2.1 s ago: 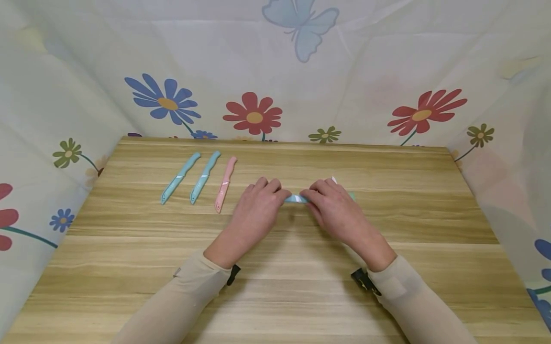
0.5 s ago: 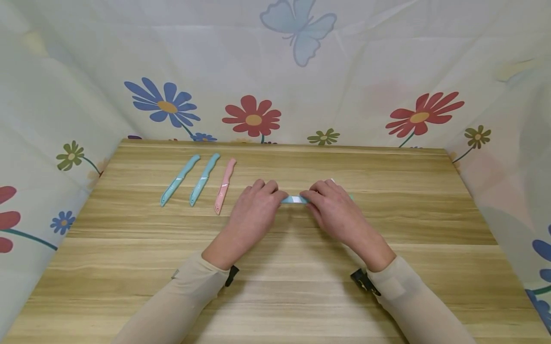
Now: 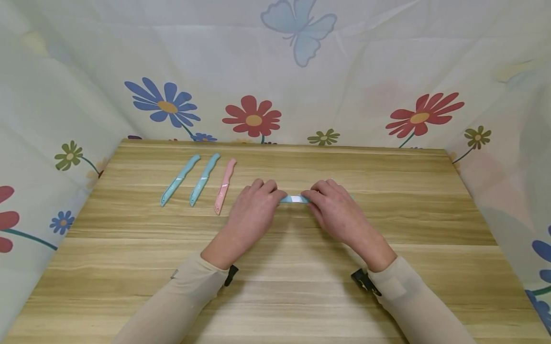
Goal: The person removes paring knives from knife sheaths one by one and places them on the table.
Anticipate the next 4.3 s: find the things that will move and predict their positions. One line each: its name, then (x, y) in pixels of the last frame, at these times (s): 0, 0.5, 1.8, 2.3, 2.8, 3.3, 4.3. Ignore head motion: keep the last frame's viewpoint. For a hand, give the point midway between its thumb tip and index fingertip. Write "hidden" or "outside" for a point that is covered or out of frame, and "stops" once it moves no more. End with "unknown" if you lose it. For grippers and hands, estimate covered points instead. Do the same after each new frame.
blue knife sheath: (306, 200) (306, 199) (308, 199) (309, 199) (310, 198) (312, 197) (316, 195)

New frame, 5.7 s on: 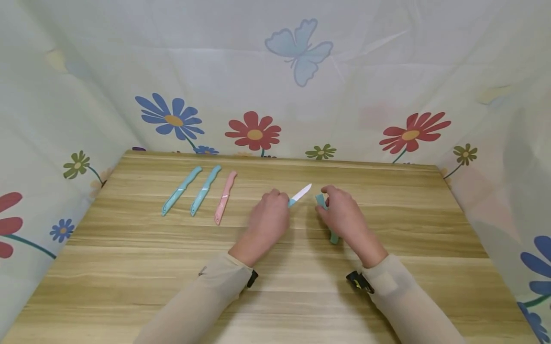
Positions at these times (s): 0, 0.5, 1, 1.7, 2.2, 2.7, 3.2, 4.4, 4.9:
blue-handled paring knife: (292, 201) (303, 205) (308, 203) (312, 202) (312, 204) (312, 204) (307, 212) stops
blue knife sheath: (321, 202) (321, 204) (318, 209) (318, 215) (317, 220) (319, 224) (318, 222) hidden hidden
left hand: (278, 209) (290, 213) (296, 212) (302, 213) (302, 213) (302, 213) (297, 211) (262, 195) (240, 184)
right hand: (313, 198) (314, 201) (313, 210) (314, 214) (314, 212) (314, 206) (310, 204) (294, 202) (286, 203)

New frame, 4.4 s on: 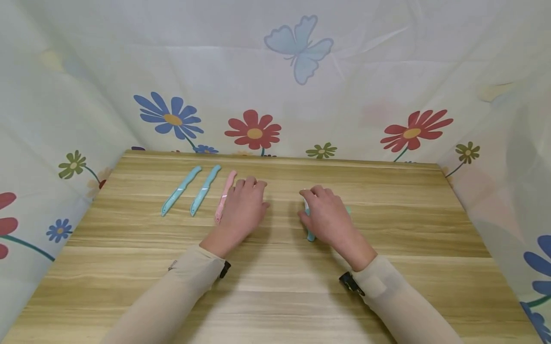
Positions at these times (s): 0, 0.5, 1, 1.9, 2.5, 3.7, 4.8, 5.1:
pink-handled paring knife: (227, 187) hidden hidden hidden (235, 194) (240, 190) (252, 184) (255, 185)
pink knife sheath: (220, 210) hidden hidden (226, 211) (240, 213) (246, 207) (262, 198) (268, 198)
left hand: (262, 194) (240, 184) (230, 178) (227, 174) (228, 176) (231, 182) (236, 165) (239, 168)
right hand: (295, 202) (287, 203) (276, 204) (260, 206) (247, 210) (245, 210) (260, 203) (266, 203)

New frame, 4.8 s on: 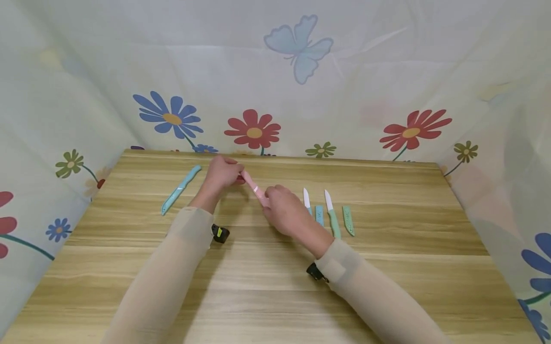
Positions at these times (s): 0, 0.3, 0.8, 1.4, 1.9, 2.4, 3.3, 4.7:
pink-handled paring knife: (251, 183) (255, 185) (266, 189) (275, 193) (282, 197) (286, 201) stops
pink knife sheath: (262, 198) (268, 198) (283, 199) (294, 197) (301, 200) stops
left hand: (236, 165) (238, 167) (245, 175) (250, 183) (255, 191) (258, 194) (264, 184) (278, 201)
right hand: (260, 203) (266, 203) (281, 202) (294, 200) (301, 202) stops

